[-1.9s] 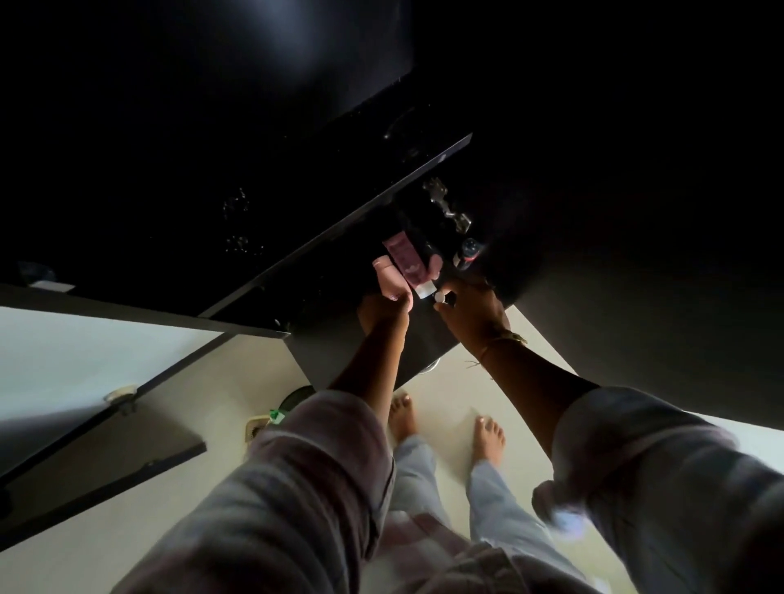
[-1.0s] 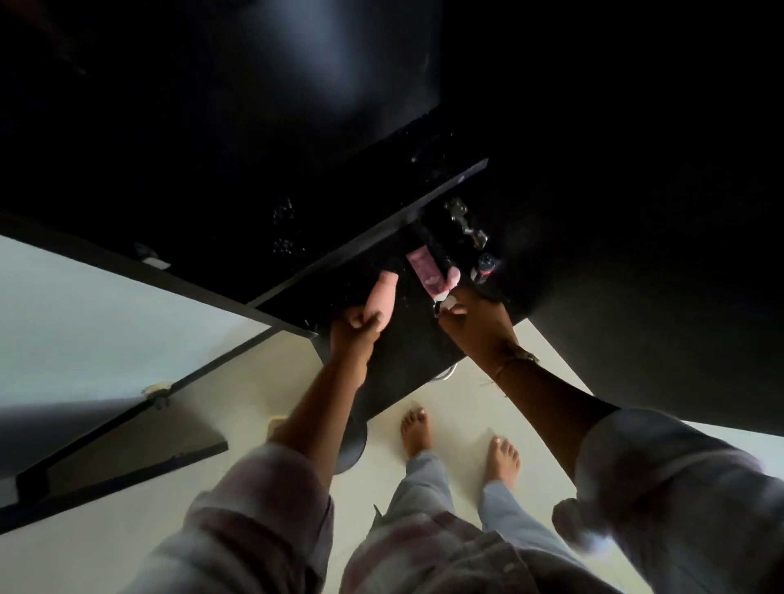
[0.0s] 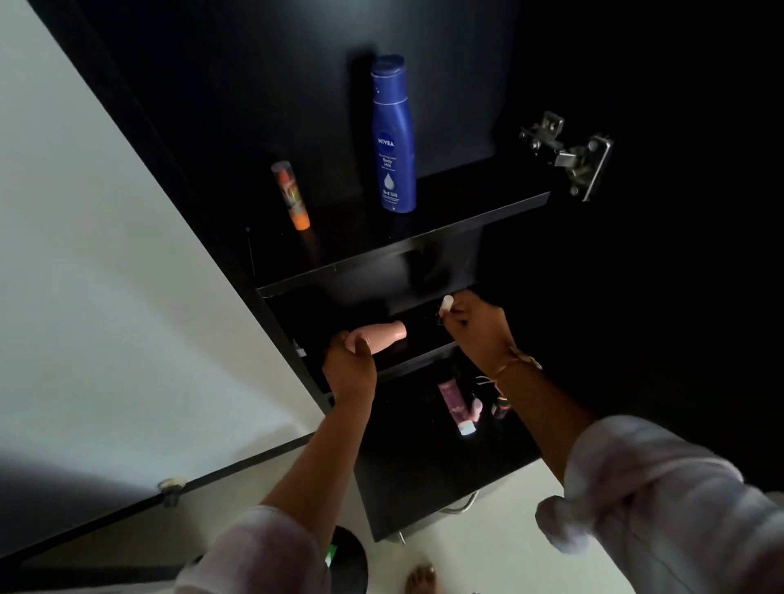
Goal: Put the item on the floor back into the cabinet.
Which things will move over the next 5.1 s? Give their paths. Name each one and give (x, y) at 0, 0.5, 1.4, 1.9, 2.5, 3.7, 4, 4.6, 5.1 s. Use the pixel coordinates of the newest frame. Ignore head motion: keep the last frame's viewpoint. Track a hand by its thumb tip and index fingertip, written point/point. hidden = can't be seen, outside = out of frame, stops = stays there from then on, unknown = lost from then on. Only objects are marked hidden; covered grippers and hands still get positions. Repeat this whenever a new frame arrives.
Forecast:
pink tube with white cap: (456, 405) (456, 405) (456, 405) (456, 405) (454, 401) (436, 400) (412, 380) (395, 355) (405, 305)
small pale pink bottle: (477, 409) (477, 409) (477, 409) (477, 409) (477, 415) (501, 379) (498, 334) (497, 263) (469, 172)
left hand: (362, 336)/(351, 335) (361, 339)/(345, 336) (454, 428)/(456, 426) (473, 445)/(469, 416) (470, 437)/(462, 423) (435, 426)/(440, 406) (400, 392)/(396, 376) (360, 361)/(354, 349) (367, 319)/(361, 305)
right hand: (443, 307)/(449, 308) (432, 312)/(437, 313) (489, 403)/(482, 409) (481, 417)/(478, 398) (481, 417)/(478, 424) (498, 376)/(501, 379) (502, 327)/(504, 327) (509, 256)/(522, 238) (473, 148)/(484, 152)

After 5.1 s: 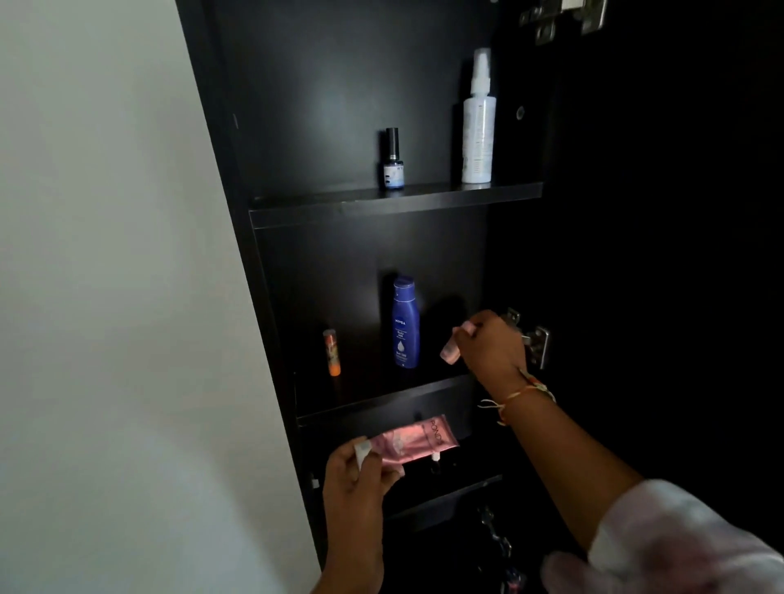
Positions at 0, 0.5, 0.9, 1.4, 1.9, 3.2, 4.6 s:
pink tube with white cap: (408, 442) (411, 426) (410, 380) (356, 206) (340, 183) (311, 193) hidden
left hand: (377, 451)/(373, 439) (381, 436)/(375, 424) (380, 392)/(372, 375) (321, 206)/(294, 181) (323, 185)/(320, 168) (438, 377)/(439, 371) outside/(432, 585)
right hand: (459, 328)/(468, 331) (459, 336)/(475, 342) (441, 333)/(446, 331) (396, 230)/(396, 200) (361, 187)/(353, 182) (439, 351)/(437, 351) (496, 571)/(491, 560)

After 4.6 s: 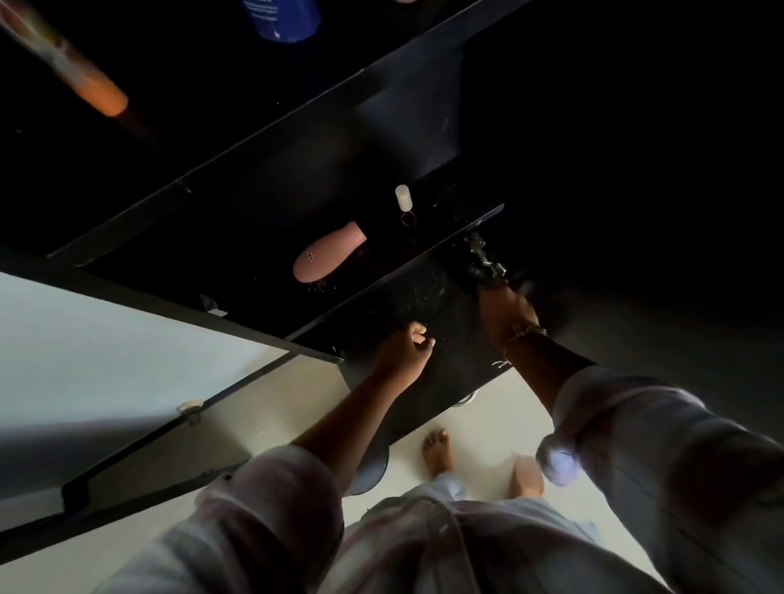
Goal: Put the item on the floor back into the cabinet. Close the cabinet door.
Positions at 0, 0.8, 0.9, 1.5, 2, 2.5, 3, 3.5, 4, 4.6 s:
black mirrored cabinet door: (662, 208) (662, 208) (662, 208) (662, 208) (662, 208) outside outside (428, 297) (398, 232) (406, 172)
left hand: (432, 337)/(423, 326) (398, 329)/(390, 318) (400, 329)/(391, 318) (424, 356)/(418, 353) (445, 419)/(421, 377) (511, 532)/(461, 474) (603, 560)/(568, 513) (480, 516)/(471, 509) (352, 461)/(347, 437) (327, 428)/(317, 373)
right hand: (489, 297)/(483, 286) (412, 294)/(412, 282) (412, 295)/(415, 283) (459, 332)/(458, 332) (480, 402)/(477, 365) (664, 474)/(740, 470) (688, 510)/(701, 522) (492, 529)/(479, 503) (380, 476)/(367, 427) (350, 419)/(325, 362)

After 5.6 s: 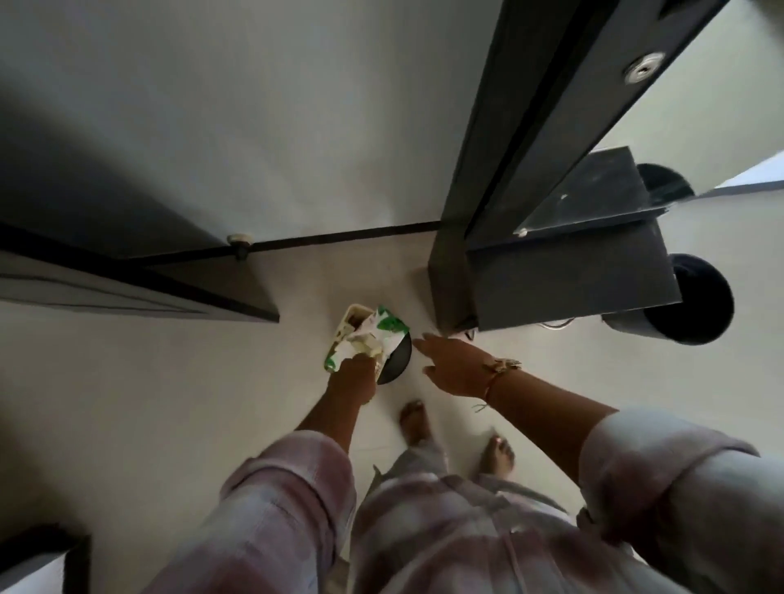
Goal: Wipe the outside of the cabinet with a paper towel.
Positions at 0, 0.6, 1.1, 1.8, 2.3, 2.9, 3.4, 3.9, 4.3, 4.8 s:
crumpled paper towel: hidden (355, 346) (364, 350) (565, 327) (685, 275) (654, 226) (693, 283) (571, 273) (615, 231) (501, 271)
left hand: (374, 378)/(368, 358) (376, 377)/(377, 358) (376, 356)/(371, 347) (554, 324)/(555, 318) (647, 293)/(642, 266) (602, 296)/(614, 249) (606, 294)/(618, 250) (550, 307)/(542, 265) (520, 321)/(508, 278) (479, 333)/(470, 296)
right hand: (427, 366)/(416, 339) (409, 388)/(399, 361) (419, 389)/(414, 363) (570, 317)/(552, 313) (699, 291)/(685, 280) (671, 244)/(650, 239) (706, 304)/(693, 285) (584, 300)/(564, 283) (613, 257)/(607, 236) (505, 294)/(490, 282)

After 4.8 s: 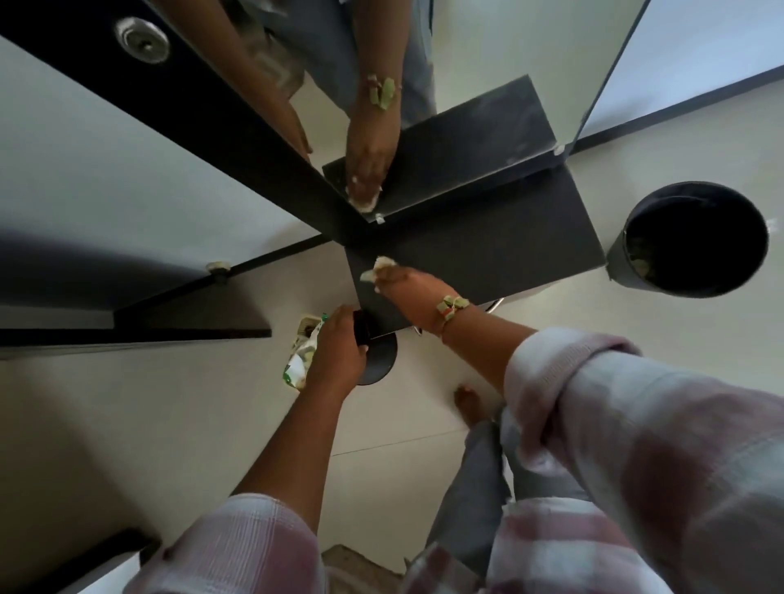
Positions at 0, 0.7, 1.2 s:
crumpled paper towel: (379, 269) (562, 188) (733, 260)
left hand: (361, 343)/(350, 303) (507, 293)/(500, 247) (694, 251)/(695, 218)
right hand: (383, 295)/(372, 283) (575, 220)/(560, 201) (761, 267)/(744, 257)

